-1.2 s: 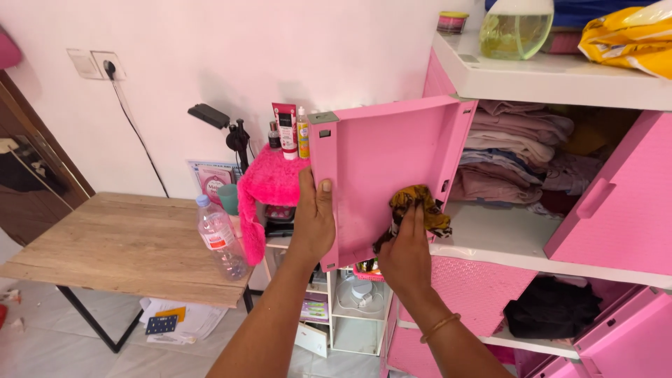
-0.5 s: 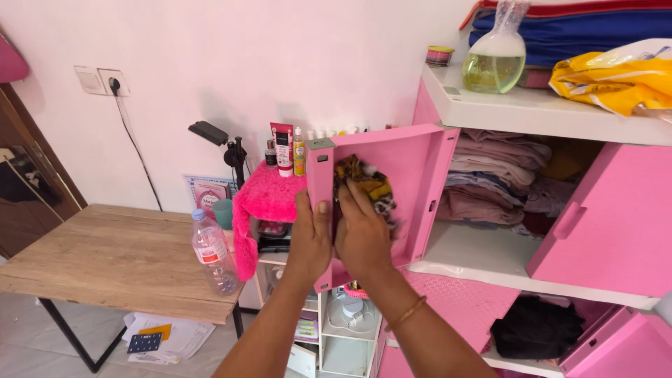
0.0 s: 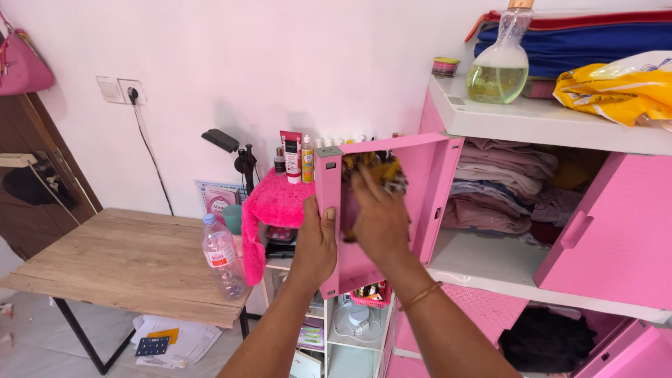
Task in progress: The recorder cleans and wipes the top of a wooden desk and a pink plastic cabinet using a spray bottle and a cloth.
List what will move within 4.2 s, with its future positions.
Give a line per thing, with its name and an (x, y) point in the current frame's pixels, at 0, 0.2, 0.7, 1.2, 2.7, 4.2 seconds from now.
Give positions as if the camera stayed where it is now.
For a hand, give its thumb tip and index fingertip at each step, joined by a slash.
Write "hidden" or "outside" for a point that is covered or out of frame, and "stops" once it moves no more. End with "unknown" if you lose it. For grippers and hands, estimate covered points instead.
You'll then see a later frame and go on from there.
yellow and leopard-print cloth: (375, 176) (425, 168) (426, 125) (427, 124) (332, 132) (395, 268)
left hand: (330, 208)/(325, 195) (331, 208)/(328, 194) (329, 206)/(324, 189) (325, 201)/(324, 191) (328, 206)/(329, 196) (319, 201)/(314, 183)
right hand: (366, 208)/(358, 177) (396, 185)/(407, 158) (405, 150)/(402, 134) (408, 152)/(404, 133) (312, 165)/(322, 149) (379, 276)/(385, 284)

